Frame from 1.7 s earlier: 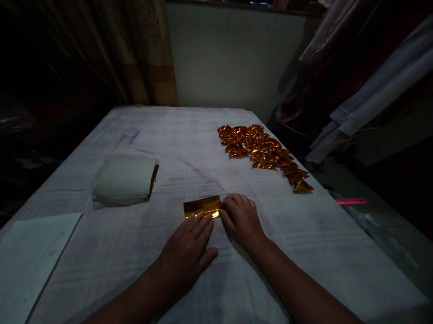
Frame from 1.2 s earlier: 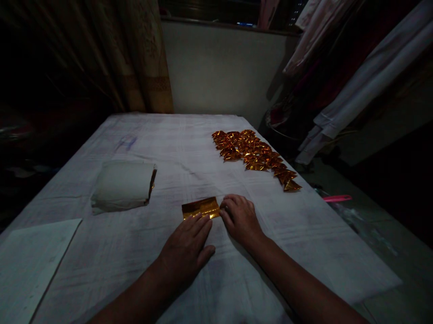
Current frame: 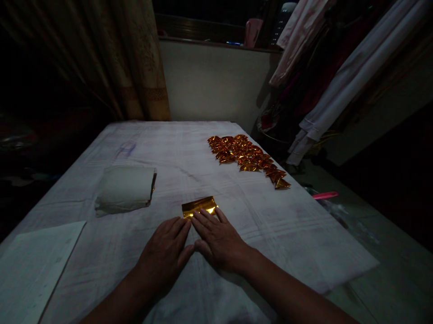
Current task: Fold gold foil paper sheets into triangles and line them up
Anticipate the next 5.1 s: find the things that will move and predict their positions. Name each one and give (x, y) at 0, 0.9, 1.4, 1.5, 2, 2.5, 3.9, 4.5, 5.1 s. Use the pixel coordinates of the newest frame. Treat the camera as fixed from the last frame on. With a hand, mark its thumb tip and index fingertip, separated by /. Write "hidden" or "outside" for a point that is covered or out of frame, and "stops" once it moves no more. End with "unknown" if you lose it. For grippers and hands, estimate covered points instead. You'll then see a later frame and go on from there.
gold foil paper sheet: (199, 207) (198, 208) (199, 209) (199, 208) (200, 208) (199, 210) (204, 222) (202, 210) (201, 209)
left hand: (194, 245)/(192, 224) (197, 245)/(197, 222) (188, 218)/(183, 221) (186, 215)/(181, 211) (186, 216)/(184, 214) (186, 211)/(185, 215) (207, 198)/(212, 195) (217, 243)/(214, 225) (195, 229)/(193, 233)
right hand: (192, 244)/(189, 220) (212, 233)/(209, 212) (215, 216)/(212, 216) (216, 211)/(215, 212) (218, 211)/(214, 192) (217, 207)/(216, 208) (219, 207)/(213, 203) (221, 215)/(216, 213) (217, 218)/(214, 216)

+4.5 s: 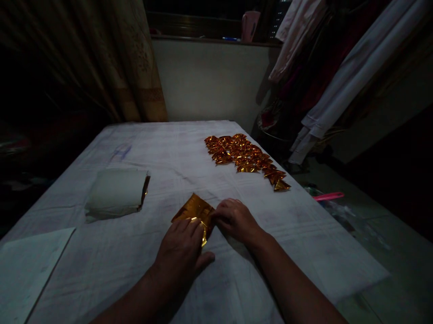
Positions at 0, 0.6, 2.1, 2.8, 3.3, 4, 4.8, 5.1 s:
left hand: (210, 251)/(207, 231) (187, 236)/(185, 240) (201, 240)/(203, 228) (184, 248)/(189, 230) (198, 244)/(198, 232) (184, 231)/(178, 235) (180, 240)/(187, 232) (181, 235)/(189, 225)
right hand: (216, 220)/(211, 218) (211, 223)/(208, 221) (211, 216)/(209, 208) (190, 252)/(185, 228) (210, 241)/(207, 218) (209, 220)/(209, 218) (215, 230)/(210, 228) (216, 222)/(209, 219)

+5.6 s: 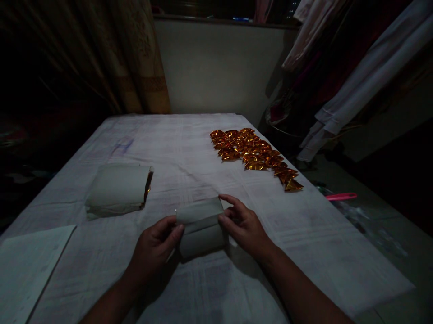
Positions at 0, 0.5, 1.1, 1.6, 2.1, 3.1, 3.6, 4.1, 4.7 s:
gold foil paper sheet: (201, 227) (206, 222) (204, 218) (199, 216) (200, 214) (197, 211) stops
left hand: (183, 226)/(186, 224) (201, 248)/(204, 226) (198, 244)/(199, 222) (193, 239)/(196, 234) (187, 226)/(192, 211) (209, 256)/(209, 220) (209, 256)/(208, 222) (209, 254)/(207, 222) (208, 251)/(209, 223)
right hand: (219, 217)/(215, 198) (221, 213)/(218, 196) (221, 228)/(212, 223) (214, 224)/(210, 225) (212, 214)/(213, 216) (211, 212)/(215, 215) (216, 210)/(214, 206) (213, 224)/(204, 211) (211, 241)/(209, 215)

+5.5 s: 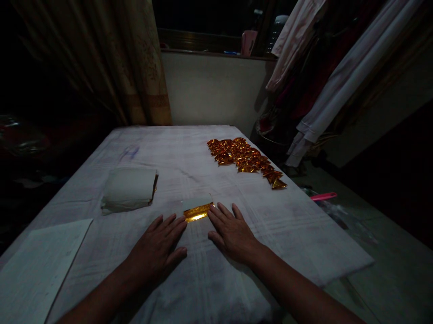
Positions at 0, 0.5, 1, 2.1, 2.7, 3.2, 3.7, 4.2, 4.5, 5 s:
gold foil paper sheet: (198, 209) (210, 206) (208, 205) stops
left hand: (184, 250)/(187, 224) (202, 233)/(208, 232) (203, 221)/(206, 219) (200, 211)/(197, 218) (199, 213)/(196, 218) (199, 212)/(196, 216) (194, 213)/(195, 214) (203, 226)/(207, 219) (204, 225)/(207, 218) (200, 219)/(202, 218)
right hand: (208, 233)/(204, 213) (223, 216)/(218, 204) (221, 217)/(214, 204) (207, 212)/(208, 216) (208, 213)/(208, 215) (204, 213)/(207, 214) (211, 216)/(211, 214) (218, 210)/(213, 210) (232, 211)/(221, 201) (221, 214)/(215, 209)

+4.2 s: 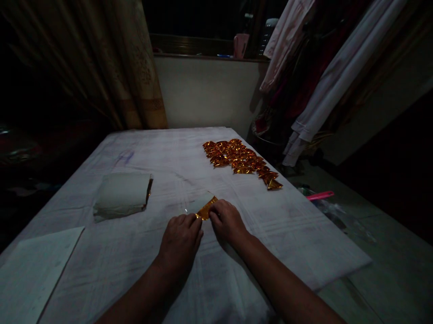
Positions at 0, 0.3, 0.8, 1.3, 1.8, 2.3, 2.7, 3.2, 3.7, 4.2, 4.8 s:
left hand: (198, 230)/(203, 223) (199, 230)/(202, 222) (195, 223)/(197, 222) (196, 217)/(199, 216) (195, 220)/(200, 218) (201, 237)/(208, 220) (203, 238)/(206, 218) (204, 238)/(208, 221) (205, 237)/(209, 221) (205, 237)/(209, 221) (196, 235)/(205, 225)
right hand: (214, 213)/(209, 213) (228, 214)/(216, 204) (217, 217)/(211, 212) (213, 215)/(211, 214) (211, 218)/(208, 218) (213, 218)/(211, 219) (210, 216)/(213, 218) (211, 215)/(213, 217) (211, 214)/(212, 215) (212, 214)/(210, 214) (210, 215)/(208, 217)

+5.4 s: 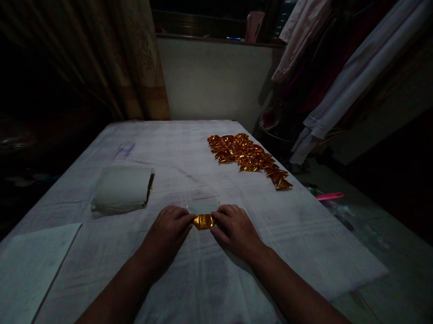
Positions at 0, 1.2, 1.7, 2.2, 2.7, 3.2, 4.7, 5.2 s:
left hand: (191, 223)/(196, 219) (194, 223)/(193, 224) (193, 222)/(194, 219) (194, 224)/(195, 226) (200, 226)/(206, 215) (197, 253)/(198, 223) (197, 226)/(205, 226) (204, 225)/(207, 224)
right hand: (213, 227)/(210, 218) (215, 214)/(216, 214) (215, 212)/(215, 215) (201, 237)/(196, 215) (215, 230)/(212, 210) (214, 232)/(211, 210) (228, 226)/(216, 215) (216, 227)/(217, 228)

